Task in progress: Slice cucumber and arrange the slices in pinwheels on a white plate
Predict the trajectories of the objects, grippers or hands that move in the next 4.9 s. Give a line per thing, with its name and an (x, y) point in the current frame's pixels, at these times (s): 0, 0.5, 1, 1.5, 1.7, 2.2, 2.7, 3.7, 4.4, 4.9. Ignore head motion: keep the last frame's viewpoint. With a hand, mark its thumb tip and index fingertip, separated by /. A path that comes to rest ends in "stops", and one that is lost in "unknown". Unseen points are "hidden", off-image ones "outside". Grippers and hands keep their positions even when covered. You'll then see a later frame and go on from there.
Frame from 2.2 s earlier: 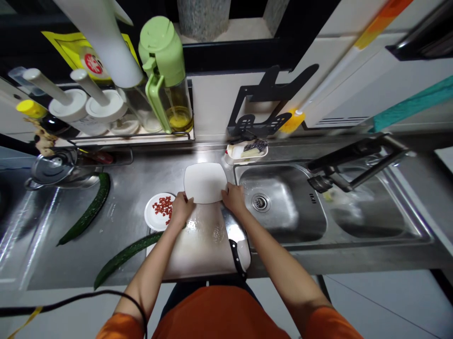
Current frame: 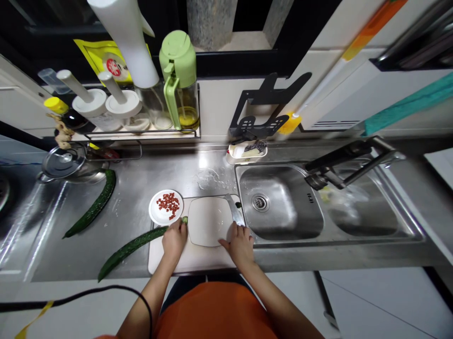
thin cucumber slice: hidden hidden hidden hidden hidden (182, 222) (201, 228) (208, 225) (209, 213) (210, 203)
left hand: (183, 224)/(184, 224) (183, 222)/(183, 222) (180, 224)/(182, 226) (182, 224)/(182, 219) (182, 225)/(183, 219) (181, 225)/(182, 225) (199, 228)/(199, 225) (207, 224)/(207, 221) (207, 210)/(208, 210) (208, 203)/(209, 201)
right hand: (223, 238)/(234, 223) (223, 238)/(233, 223) (223, 239)/(233, 222) (224, 239)/(234, 223) (223, 239)/(234, 222) (224, 239)/(233, 223) (216, 231)/(215, 223) (211, 227)/(209, 229) (214, 215)/(212, 219) (214, 206)/(213, 208)

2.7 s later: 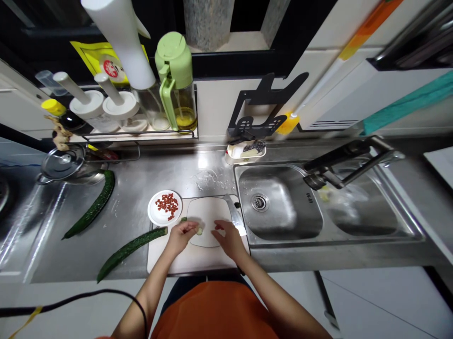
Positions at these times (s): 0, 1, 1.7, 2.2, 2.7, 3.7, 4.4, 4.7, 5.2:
thin cucumber slice: (200, 229) (207, 226) (208, 214) (209, 203) stops
left hand: (198, 229)/(198, 225) (206, 225)/(205, 222) (206, 211)/(207, 210) (207, 203)/(208, 201) (206, 204)/(207, 203) (206, 204)/(207, 201) (194, 209)/(197, 204) (180, 223)/(181, 217) (183, 225)/(182, 222)
right hand: (215, 231)/(214, 223) (209, 227)/(208, 229) (213, 215)/(211, 219) (213, 206)/(212, 209) (214, 209)/(213, 209) (213, 214)/(209, 205) (215, 218)/(211, 208) (218, 228)/(213, 219) (217, 233)/(212, 224)

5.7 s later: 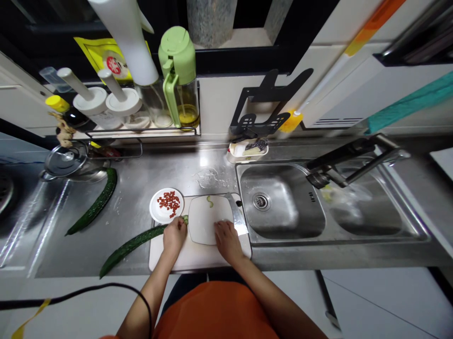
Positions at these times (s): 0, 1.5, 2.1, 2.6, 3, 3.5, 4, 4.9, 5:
thin cucumber slice: hidden (181, 218) (182, 220) (195, 218) (201, 219) (206, 216) (208, 207) (210, 203) (210, 203)
left hand: (183, 224)/(184, 223) (181, 222)/(182, 221) (179, 223)/(181, 219) (195, 218)/(193, 215) (197, 215)/(199, 219) (204, 216)/(203, 212) (205, 209)/(204, 208) (207, 203)/(209, 200) (207, 203)/(209, 201)
right hand: (219, 232)/(214, 224) (191, 224)/(186, 219) (190, 223)/(187, 221) (199, 218)/(198, 220) (205, 217)/(203, 219) (208, 217)/(208, 219) (214, 208)/(211, 210) (214, 198)/(214, 200) (214, 198)/(214, 200)

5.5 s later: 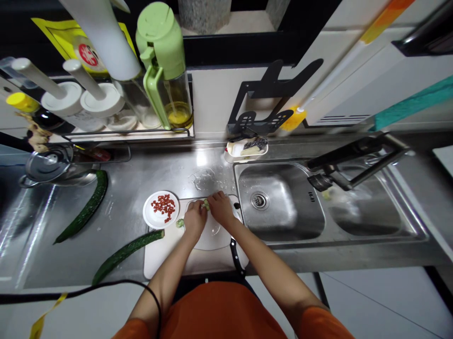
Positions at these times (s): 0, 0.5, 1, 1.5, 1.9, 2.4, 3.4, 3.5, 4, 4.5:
thin cucumber slice: hidden hidden hidden hidden hidden (179, 225) (200, 230) (201, 231) (203, 230) (206, 232)
left hand: (203, 208)/(204, 204) (203, 208)/(205, 207) (191, 211)/(194, 208) (175, 230)/(175, 227) (177, 228)/(175, 228) (178, 230)/(178, 226) (198, 233)/(201, 230) (199, 232)/(201, 229) (202, 230)/(203, 227) (205, 228)/(205, 229)
right hand: (210, 202)/(210, 203) (210, 203)/(208, 204) (214, 208)/(210, 207) (215, 235)/(211, 236) (213, 239)/(209, 240) (211, 241)/(208, 242) (205, 229)/(200, 226) (205, 230)/(202, 228) (207, 230)/(205, 230) (209, 233)/(208, 233)

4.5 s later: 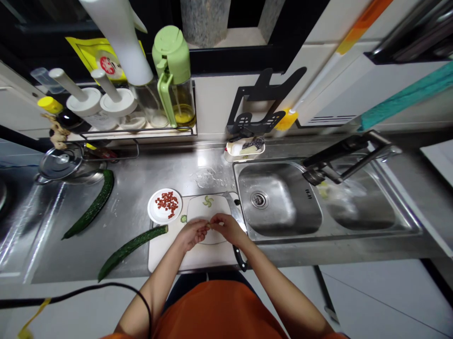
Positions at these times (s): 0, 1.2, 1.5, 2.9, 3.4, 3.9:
thin cucumber slice: (209, 225) (221, 218) (223, 213) (226, 215) stops
left hand: (208, 221)/(207, 223) (216, 219)/(217, 217) (218, 215)/(221, 215) (221, 222)/(224, 218) (222, 220)/(223, 219) (222, 219)/(223, 220)
right hand: (212, 225)/(211, 226) (228, 214)/(225, 216) (228, 210)/(226, 212) (235, 227)/(228, 214) stops

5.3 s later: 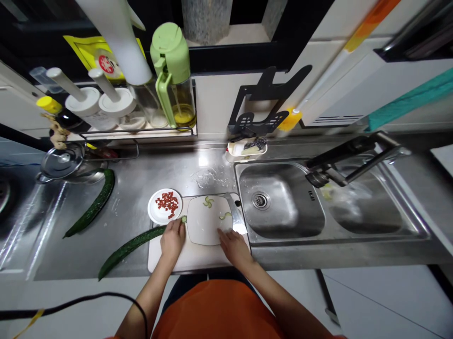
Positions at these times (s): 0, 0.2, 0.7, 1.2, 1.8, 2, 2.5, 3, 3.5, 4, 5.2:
thin cucumber slice: hidden hidden hidden hidden (183, 220) (181, 220) (194, 226) (201, 230) (206, 229) (216, 228) (225, 216)
left hand: (182, 225)/(182, 218) (184, 223)/(182, 217) (184, 223)/(183, 217) (184, 223)/(183, 218) (183, 225)/(183, 223) (182, 226)/(182, 222) (193, 230)/(193, 229) (199, 233)/(200, 228) (205, 224)/(206, 231) (215, 226)/(214, 224) (222, 214)/(225, 214)
right hand: (223, 240)/(218, 230) (221, 242)/(217, 233) (220, 244)/(216, 236) (220, 244)/(215, 237) (220, 244)/(215, 237) (219, 243)/(214, 237) (208, 233)/(203, 227) (203, 231)/(203, 233) (209, 230)/(207, 233) (221, 230)/(219, 230) (230, 219)/(226, 220)

